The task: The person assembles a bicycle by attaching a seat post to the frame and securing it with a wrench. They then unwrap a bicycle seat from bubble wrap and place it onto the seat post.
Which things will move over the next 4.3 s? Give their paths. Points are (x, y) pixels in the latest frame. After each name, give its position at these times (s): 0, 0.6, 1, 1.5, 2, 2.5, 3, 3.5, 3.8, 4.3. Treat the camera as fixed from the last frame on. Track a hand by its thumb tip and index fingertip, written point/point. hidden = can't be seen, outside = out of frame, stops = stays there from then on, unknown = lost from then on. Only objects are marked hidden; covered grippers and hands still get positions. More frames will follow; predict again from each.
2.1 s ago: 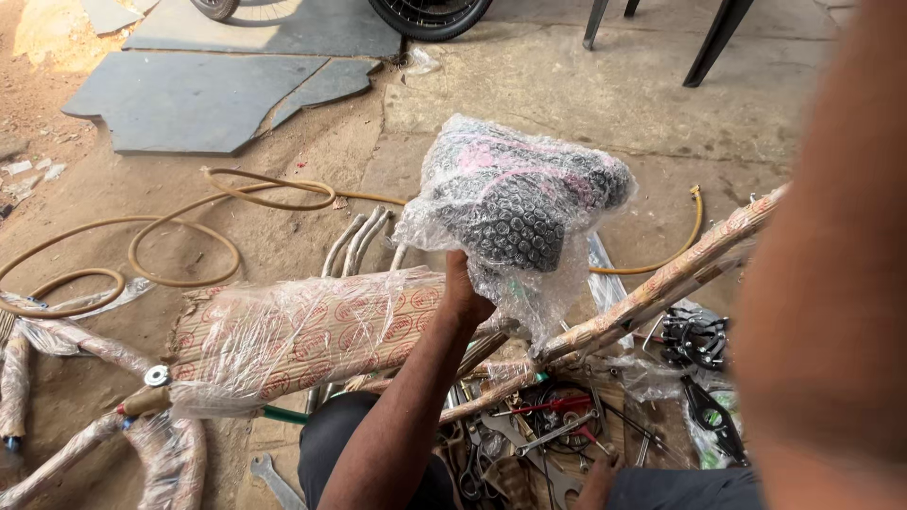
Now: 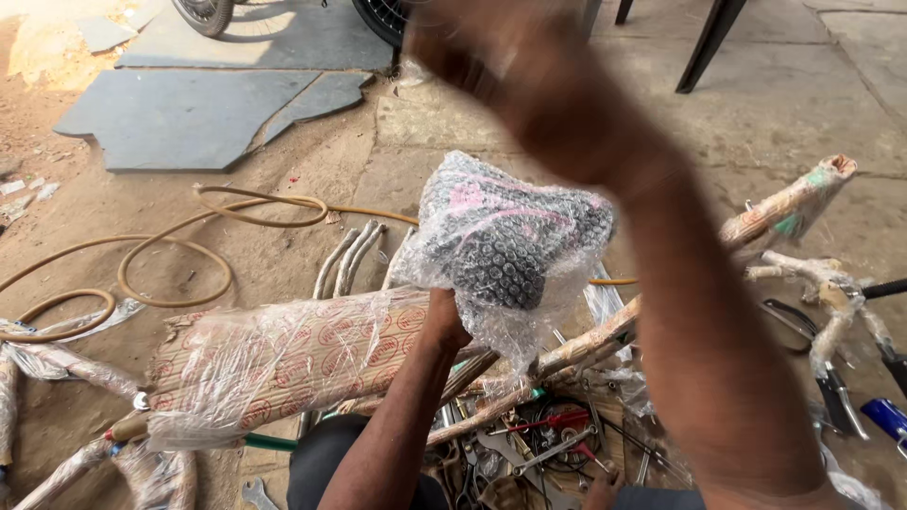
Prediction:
bubble-wrapped black and pink saddle: (507, 244) (509, 251) (505, 254) (500, 259) (494, 264) (478, 272) (464, 279) (454, 283) (568, 260) (517, 292)
wrapped bicycle frame with rear carrier: (482, 368) (482, 365) hidden hidden hidden hidden hidden (480, 413) (511, 367) (500, 382)
steel ring wrench: hidden hidden hidden hidden hidden hidden (597, 408) (587, 370) hidden hidden
left hand: (464, 258)/(489, 256) (497, 285)/(502, 284) unknown
right hand: (368, 129)/(355, 91) (379, 217)/(389, 219) (528, 44)/(515, 57) (432, 139)/(430, 158) (528, 172)/(535, 190) (631, 249)/(630, 223) (592, 391)/(595, 383) (579, 360)/(582, 345) (571, 371)/(578, 351) (573, 340)/(590, 322)

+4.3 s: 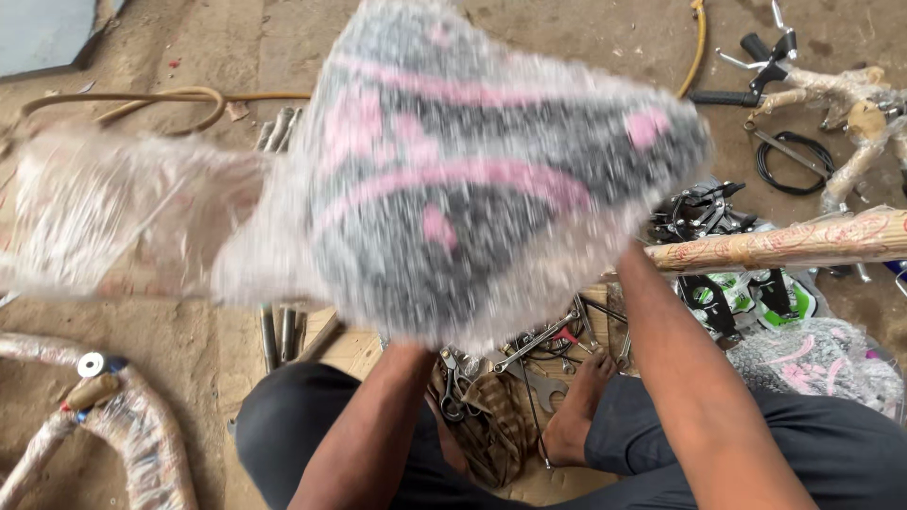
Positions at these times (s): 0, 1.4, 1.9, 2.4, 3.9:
bubble-wrapped black and pink saddle: (482, 170) (468, 157) hidden hidden (436, 170)
wrapped bicycle frame with rear carrier: (475, 276) (483, 260) hidden hidden (503, 295)
right hand: (552, 220)/(571, 193) (589, 212)/(571, 203) unknown

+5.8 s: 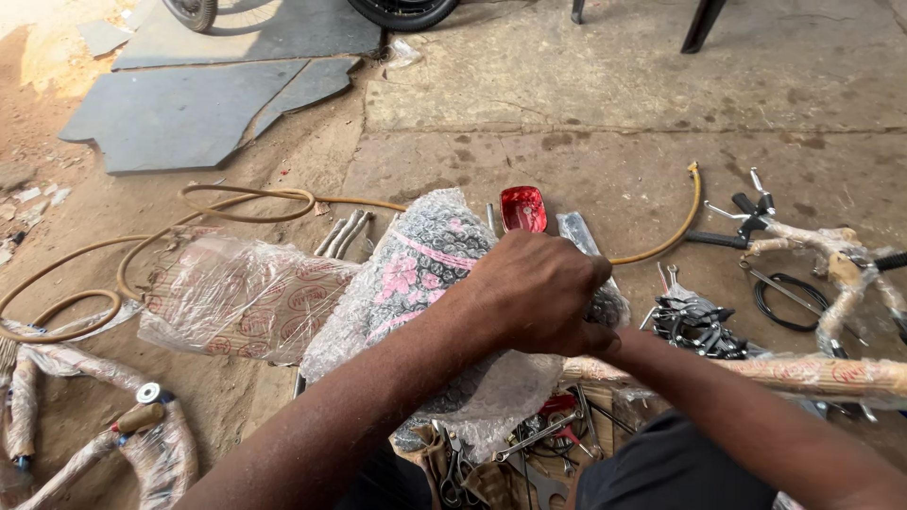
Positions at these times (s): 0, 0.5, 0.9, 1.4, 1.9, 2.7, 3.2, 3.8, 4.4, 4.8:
wrapped bicycle frame with rear carrier: (503, 368) (505, 369) (499, 369) (502, 365) (504, 369) (498, 383) (495, 385) (496, 386) (492, 390) (491, 392)
left hand: (610, 346)/(566, 294) (612, 351)/(570, 295) (612, 350)/(573, 294) (603, 355)/(542, 310) (613, 349)/(545, 311) (599, 320)/(554, 295) (612, 326)/(556, 290) (599, 313)/(552, 298) (628, 313)/(565, 291) (614, 314)/(565, 291)
right hand: (513, 304)/(564, 311) (508, 300)/(562, 310) (608, 345)/(617, 300) (596, 357)/(596, 309) (646, 274)/(594, 250) (546, 261)/(522, 254) (536, 295)/(518, 292) (556, 241)/(523, 245) (555, 278)/(541, 279) (552, 257)/(534, 252)

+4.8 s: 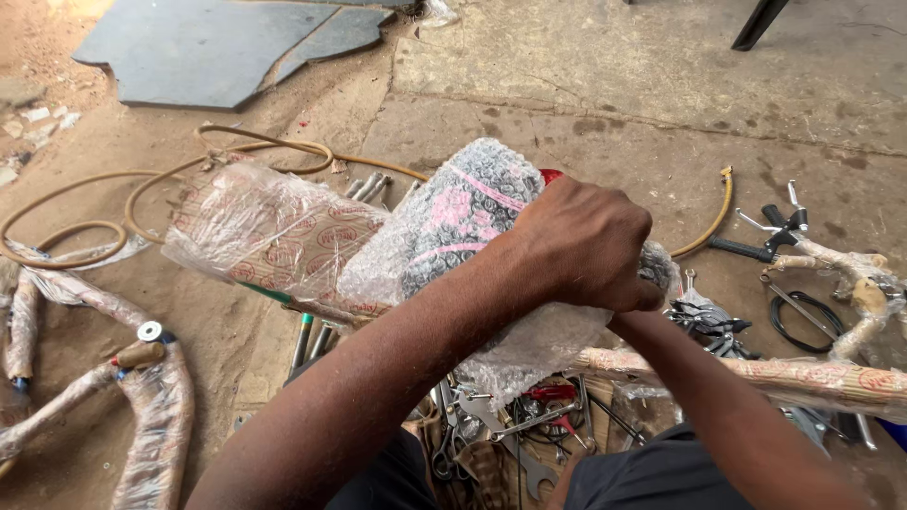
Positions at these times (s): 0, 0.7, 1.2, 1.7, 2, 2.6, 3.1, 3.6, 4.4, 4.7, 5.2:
bubble-wrapped black and pink saddle: (503, 244) (505, 242) (509, 245) (506, 246) (502, 247) (490, 249) (535, 242) (517, 237) (532, 250) (541, 251) (532, 250)
steel ring wrench: hidden hidden hidden hidden hidden hidden hidden hidden (659, 361) (666, 354) (631, 351)
left hand: (645, 287)/(597, 262) (649, 294)/(598, 264) (656, 302)/(602, 264) (656, 309)/(606, 265) (652, 306)/(602, 263) (637, 312)/(595, 265) (663, 304)/(620, 277) (668, 301)/(611, 255) (685, 231)/(601, 244) (692, 230)/(607, 235) (673, 247)/(580, 241)
right hand: (575, 236)/(555, 230) (600, 223)/(559, 230) (577, 265)/(557, 259) (625, 212)/(559, 224) (572, 240)/(536, 242) (560, 236)/(544, 231) (560, 268)/(555, 263) (596, 250)/(590, 251) (591, 339)/(588, 333) (596, 339)/(606, 346) (570, 332)/(564, 311)

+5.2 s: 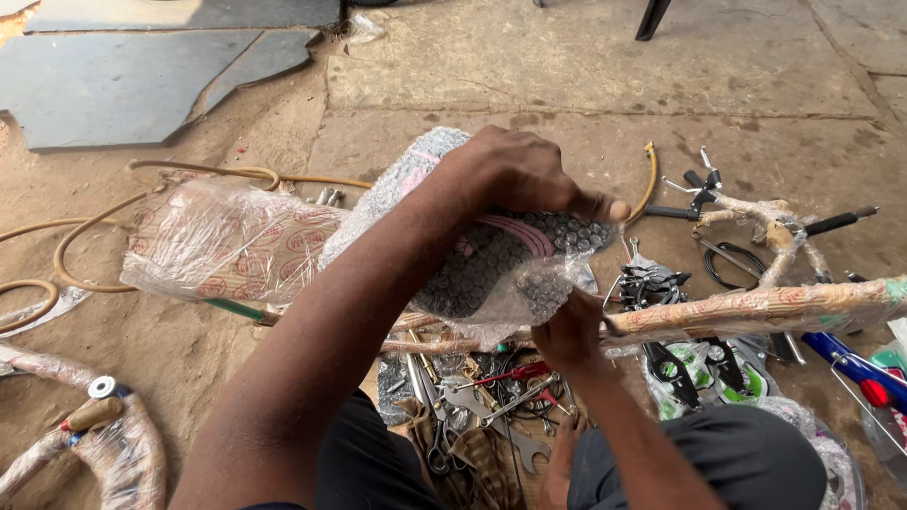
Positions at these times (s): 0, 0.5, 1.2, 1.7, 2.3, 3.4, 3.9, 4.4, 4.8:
bubble-wrapped black and pink saddle: (489, 238) (503, 231) (505, 225) (498, 217) (502, 228) (500, 231) (490, 227) (491, 228) (501, 240)
steel ring wrench: (592, 317) (637, 314) (618, 294) hidden hidden (635, 277) (638, 272) (641, 268) (636, 263)
left hand: (611, 211)/(531, 221) (581, 138)/(535, 163) outside (535, 151)/(481, 166) (509, 145)/(480, 164) (514, 146)/(485, 152) (505, 142)/(478, 156) stops
right hand: (535, 310)/(527, 292) (580, 311)/(589, 312) (552, 289)/(553, 280) (560, 292)/(567, 278) (569, 313)/(576, 314) (567, 284)/(574, 288) (470, 313)/(475, 312) (553, 268)/(566, 279) (528, 277)/(545, 277)

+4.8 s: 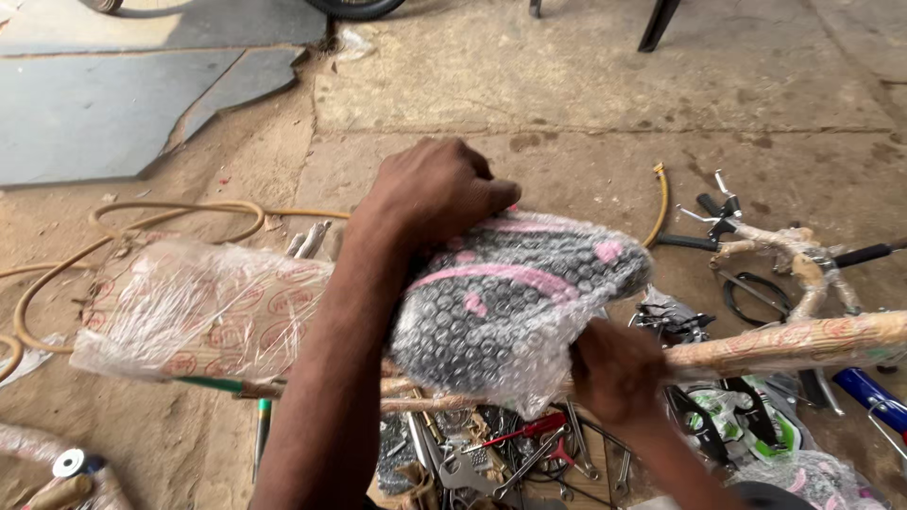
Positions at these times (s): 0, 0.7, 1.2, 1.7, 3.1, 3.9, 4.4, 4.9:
bubble-wrapped black and pink saddle: (507, 290) (496, 259) (494, 285) (490, 273) (494, 263) (491, 271) (492, 278) (491, 268)
steel ring wrench: (665, 324) (653, 315) (647, 329) hidden (619, 331) (610, 335) (618, 324) (627, 312)
left hand: (514, 194)/(486, 208) (570, 194)/(507, 218) (576, 292)/(505, 254) (578, 236)/(511, 233) (538, 189)/(483, 213) (534, 189)/(491, 212) (520, 189)/(491, 212) (522, 185)/(490, 190)
right hand: (541, 340)/(560, 338) (562, 325)/(599, 329) (563, 334)/(588, 325) (496, 363)/(491, 358) (554, 324)/(574, 328) (570, 339)/(583, 333) (499, 359)/(490, 358) (614, 325)/(657, 321)

